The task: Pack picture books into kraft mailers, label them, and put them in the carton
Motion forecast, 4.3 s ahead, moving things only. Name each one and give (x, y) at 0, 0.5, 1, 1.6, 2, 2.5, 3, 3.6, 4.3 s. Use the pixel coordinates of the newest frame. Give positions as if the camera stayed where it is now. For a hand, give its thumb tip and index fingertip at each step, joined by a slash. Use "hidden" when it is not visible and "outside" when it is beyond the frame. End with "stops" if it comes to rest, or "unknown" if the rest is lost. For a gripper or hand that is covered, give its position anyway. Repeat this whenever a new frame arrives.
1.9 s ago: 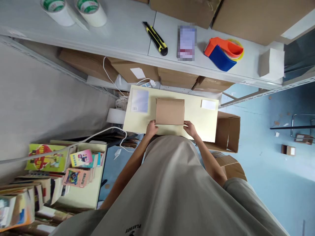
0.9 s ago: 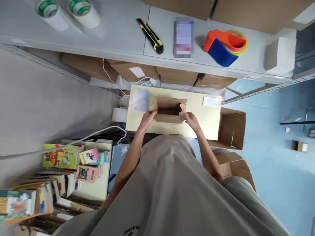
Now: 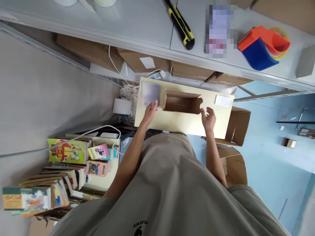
white picture book: (151, 94) (151, 94) (141, 88) (170, 95) (188, 92) (185, 101) (178, 105) stops
left hand: (157, 101)/(158, 104) (150, 103)/(147, 96) unknown
right hand: (201, 107)/(203, 107) (151, 103)/(156, 100) (143, 95)/(144, 92) (173, 107)/(176, 103) (196, 101)/(199, 95) (194, 104)/(194, 94) (198, 103)/(199, 99) (185, 116)/(188, 110) (192, 112)/(197, 101)

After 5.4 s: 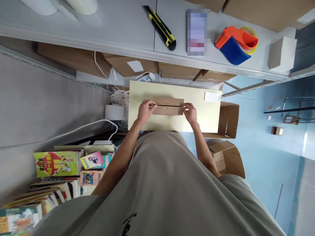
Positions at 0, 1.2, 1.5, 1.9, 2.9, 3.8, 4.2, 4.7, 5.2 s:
small kraft mailer box: (168, 107) (174, 109) (174, 110) (173, 110) (170, 108) stops
orange and blue tape dispenser: (236, 45) (236, 45) (236, 45) (236, 45) (223, 55) (161, 121) (157, 122) (159, 118) (161, 119)
left hand: (155, 106)/(155, 105) (160, 106)/(157, 105) (163, 109)/(158, 109) (160, 109)/(157, 106) (198, 97)/(201, 90) (150, 113)/(148, 111) (148, 114)/(147, 116) (147, 113)/(148, 114) (149, 116)/(149, 116)
right hand: (182, 106)/(180, 106) (186, 107)/(186, 110) (186, 110)/(186, 113) (184, 111)/(184, 112) (212, 69)/(212, 59) (156, 130)/(161, 123) (151, 130)/(161, 126) (152, 122)/(162, 119) (154, 123)/(164, 121)

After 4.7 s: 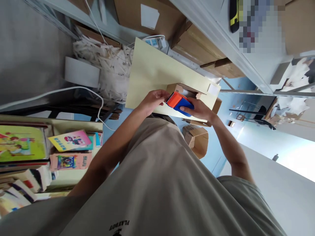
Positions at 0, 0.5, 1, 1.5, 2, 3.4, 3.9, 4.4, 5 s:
orange and blue tape dispenser: (180, 104) (181, 105) (201, 101) (197, 99) (196, 102) (203, 103) (198, 102) (194, 101) (209, 105)
left hand: (172, 95)/(169, 97) (172, 99)/(169, 99) (171, 89)/(166, 91) (171, 91)/(168, 93) (170, 97)/(169, 88) (175, 101)/(178, 95) (176, 98)/(175, 92) (175, 90)/(170, 92) (170, 91)/(166, 90)
right hand: (178, 108)/(182, 106) (179, 108)/(185, 108) (194, 104)/(207, 110) (190, 100)/(201, 107) (188, 102)/(198, 109) (192, 106)/(202, 105) unknown

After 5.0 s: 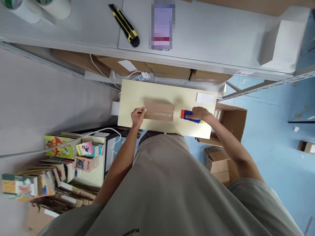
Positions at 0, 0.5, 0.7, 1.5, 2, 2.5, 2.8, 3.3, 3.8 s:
small kraft mailer box: (159, 111) (158, 111) (159, 111) (157, 102) (159, 102) (151, 101) stops
orange and blue tape dispenser: (191, 116) (184, 115) (185, 113) (174, 117) (173, 114) (172, 111) (176, 124) (180, 130) (180, 127)
left hand: (145, 108)/(144, 109) (145, 108)/(144, 109) (147, 108)/(145, 109) (147, 114)/(148, 113) (162, 117)/(158, 112) (144, 108)/(137, 104) (162, 125)/(161, 118) (170, 130)/(170, 129) (166, 125)/(166, 125)
right hand: (184, 118)/(193, 120) (179, 118)/(181, 119) (180, 113)/(183, 117) (171, 112)/(173, 117) unknown

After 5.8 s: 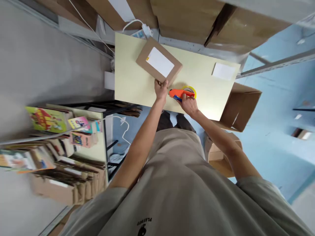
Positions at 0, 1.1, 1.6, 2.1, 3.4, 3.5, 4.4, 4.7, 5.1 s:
small kraft mailer box: (159, 62) (169, 72) (170, 71) (164, 74) (159, 80) (160, 81) (160, 81) (161, 80) (158, 82)
orange and blue tape dispenser: hidden (203, 92) (196, 85) (185, 92) (186, 90) (187, 92) (187, 94) (198, 82) outside
left hand: (167, 76)/(162, 76) (172, 84)/(166, 85) (170, 86)/(165, 83) (160, 87)/(155, 68) (180, 92)/(175, 75) (179, 95)/(173, 72) (180, 92)/(173, 71) (180, 94)/(173, 70) (243, 28)/outside

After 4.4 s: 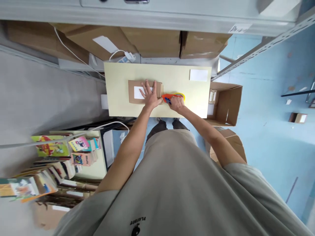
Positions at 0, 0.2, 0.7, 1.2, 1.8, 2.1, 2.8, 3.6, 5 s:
small kraft mailer box: (145, 92) (144, 91) (142, 93) (142, 93) (145, 93) (145, 92) (154, 95) (155, 94) (170, 84)
orange and blue tape dispenser: (173, 99) (178, 87) outside outside hidden hidden outside stops
left hand: (165, 98)/(155, 82) (165, 99)/(154, 81) (186, 41)/outside (158, 80)/(150, 62) (137, 99)/(133, 99) (139, 98)/(134, 97) (148, 98)/(145, 102) (148, 92)/(147, 96) (167, 80)/(168, 74)
right hand: (169, 100)/(172, 99) (172, 91)/(177, 90) outside outside (160, 111)/(160, 107) (159, 108)/(161, 104) (167, 94)/(171, 96) (169, 90)/(173, 101) (199, 79)/(204, 78)

